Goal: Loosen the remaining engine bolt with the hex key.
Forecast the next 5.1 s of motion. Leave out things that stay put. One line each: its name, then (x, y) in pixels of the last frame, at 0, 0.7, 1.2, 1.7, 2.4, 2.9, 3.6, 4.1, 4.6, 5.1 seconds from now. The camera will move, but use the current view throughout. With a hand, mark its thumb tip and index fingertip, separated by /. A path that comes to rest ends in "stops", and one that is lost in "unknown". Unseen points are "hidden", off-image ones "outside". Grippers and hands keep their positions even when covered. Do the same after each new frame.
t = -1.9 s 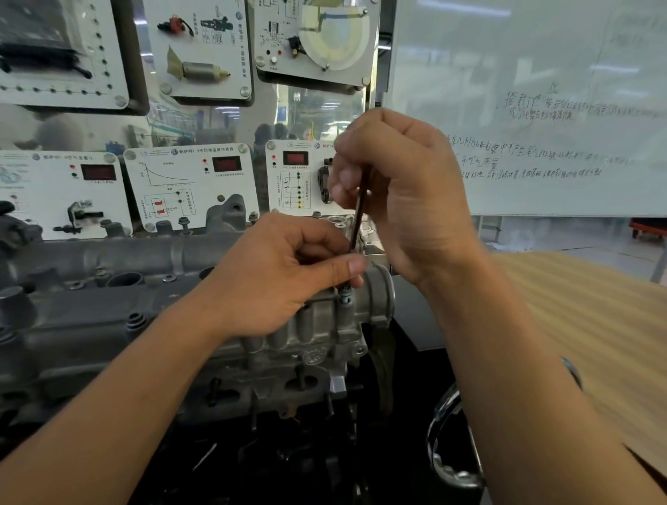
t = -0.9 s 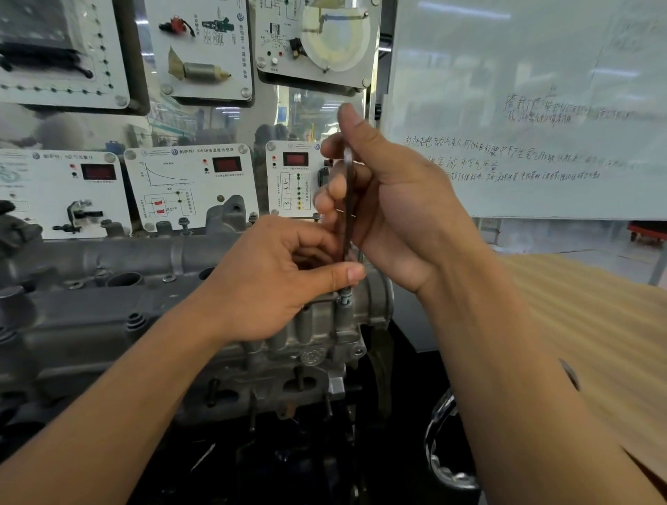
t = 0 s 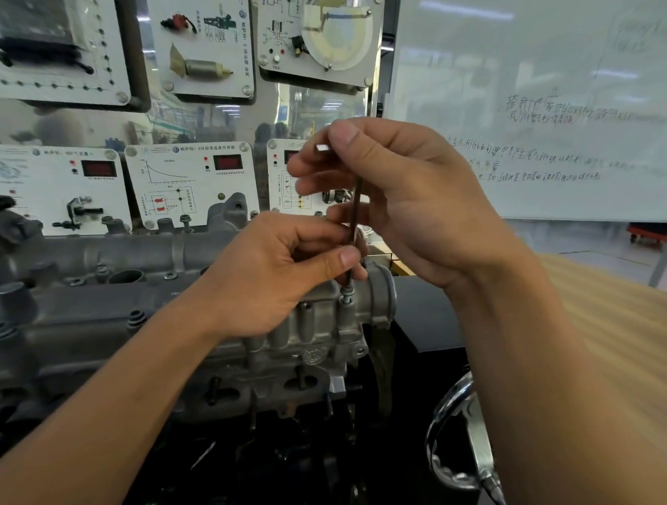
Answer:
L-shaped metal hex key: (354, 211) (362, 207) (367, 204) (357, 207) (358, 207) (360, 207) (355, 208) (356, 208) (358, 207) (371, 208)
left hand: (354, 254)/(369, 257) (355, 257)/(367, 252) (361, 261)/(365, 265) (356, 260)/(363, 266) (364, 262)/(367, 278) (361, 265)/(365, 278) (361, 262)/(360, 273) (356, 261)/(371, 253) (356, 262)/(366, 260) (365, 269)/(357, 264)
right hand: (333, 134)/(313, 163) (349, 147)/(351, 177) (377, 126)/(345, 137) (351, 129)/(336, 137) (339, 134)/(341, 175) (377, 127)/(336, 135) (339, 148)/(349, 140) (360, 156)/(343, 155) (341, 134)/(347, 145) (384, 126)/(356, 123)

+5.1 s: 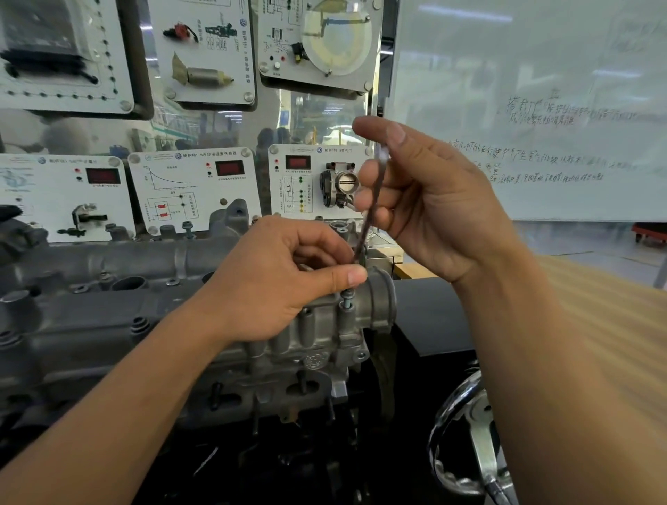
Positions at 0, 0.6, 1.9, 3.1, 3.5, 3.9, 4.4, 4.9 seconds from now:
L-shaped metal hex key: (370, 213) (363, 215) (365, 220) (350, 211) (355, 213) stops
left hand: (365, 274)/(357, 269) (362, 275)/(361, 272) (361, 278)/(366, 273) (359, 268)/(359, 274) (353, 266)/(371, 263) (356, 266)/(368, 268) (356, 267)/(367, 265) (358, 263)/(365, 271)
right hand: (381, 133)/(353, 131) (350, 142)/(325, 148) (384, 104)/(344, 143) (345, 135)/(327, 159) (343, 111)/(356, 160) (367, 122)/(353, 139) (334, 145)/(324, 159) (344, 121)/(331, 145)

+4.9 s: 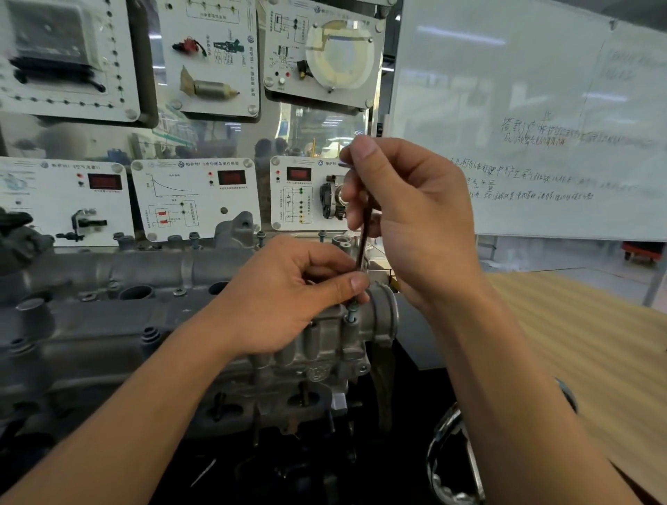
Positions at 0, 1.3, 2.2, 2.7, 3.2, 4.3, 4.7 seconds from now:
L-shaped metal hex key: (364, 228) (370, 228) (363, 229) (361, 230) (357, 234) (329, 224) (368, 187)
left hand: (364, 279)/(370, 287) (362, 285)/(374, 281) (369, 282)/(363, 287) (362, 289)/(376, 276) (366, 284)/(362, 289) (368, 311)/(364, 293) (363, 317)/(360, 301)
right hand: (355, 147)/(343, 169) (378, 143)/(366, 161) (344, 175)/(352, 195) (384, 155)/(357, 162) (335, 178)/(335, 178) (318, 235)/(329, 251) (365, 174)/(351, 198)

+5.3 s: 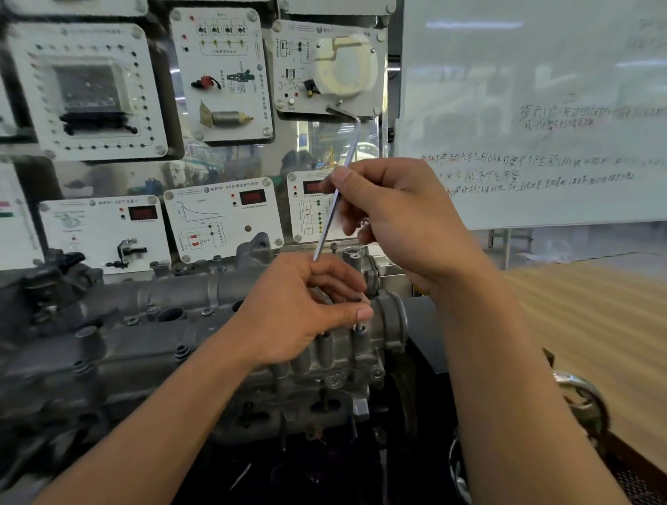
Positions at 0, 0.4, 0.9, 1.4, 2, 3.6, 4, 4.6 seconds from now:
L-shaped metal hex key: (338, 188) (310, 202) (280, 251) (270, 259) (264, 263) (269, 264) (259, 266) (260, 266)
left hand: (372, 316)/(367, 293) (327, 285)/(348, 262) (288, 289)/(307, 285) (278, 300)/(294, 293) (280, 299)/(287, 297) (281, 311)/(261, 340) (269, 315)/(251, 342) (279, 308)/(270, 331)
right hand: (338, 173)/(326, 200) (306, 190)/(308, 222) (269, 253)/(286, 279) (265, 258)/(274, 276) (263, 215)/(247, 201) unknown

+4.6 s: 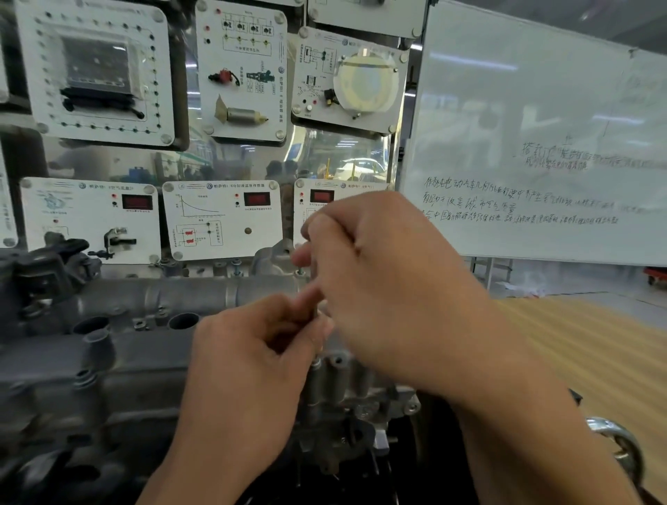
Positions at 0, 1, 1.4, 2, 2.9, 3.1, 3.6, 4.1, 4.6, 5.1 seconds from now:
left hand: (327, 327)/(324, 355) (328, 326)/(339, 324) (333, 328)/(344, 320) (322, 316)/(338, 319) (329, 323)/(341, 328) (328, 327)/(343, 323) (327, 323)/(340, 326) (327, 308)/(337, 311) (326, 305)/(335, 322) (329, 307)/(338, 327)
right hand: (315, 233)/(317, 282) (302, 209)/(312, 258) (305, 227)/(277, 234) (306, 252)/(298, 244) (284, 219)/(271, 241) (296, 208)/(299, 259) (336, 230)/(293, 220) (301, 216)/(293, 204) (299, 215)/(292, 191) (309, 225)/(308, 238)

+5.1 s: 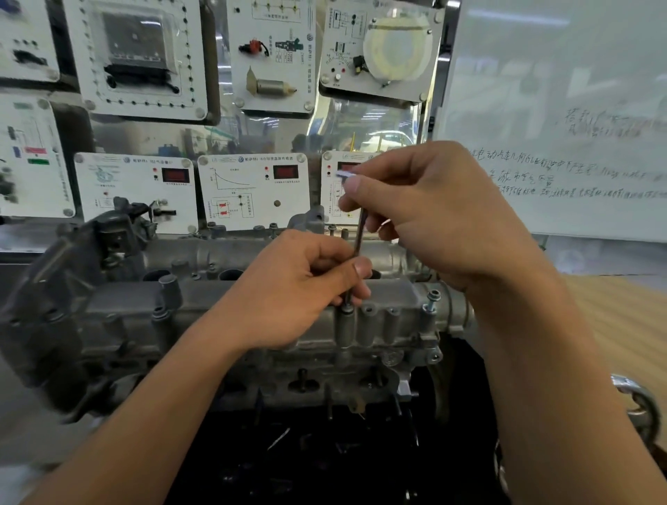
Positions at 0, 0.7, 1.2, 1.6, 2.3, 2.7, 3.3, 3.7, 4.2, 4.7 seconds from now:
left hand: (362, 262)/(369, 280) (358, 263)/(372, 270) (357, 268)/(362, 288) (359, 272)/(365, 287) (365, 264)/(366, 283) (362, 268)/(367, 283) (364, 273)/(365, 283) (362, 274)/(364, 271) (362, 263)/(375, 265) (357, 269)/(371, 268)
right hand: (346, 185)/(345, 197) (349, 182)/(351, 213) (355, 193)/(335, 208) (349, 158)/(343, 197) (356, 179)/(339, 184) (352, 165)/(331, 172) (343, 184)/(348, 218) (342, 167)/(323, 220) (355, 171)/(342, 180) (387, 174)/(346, 158)

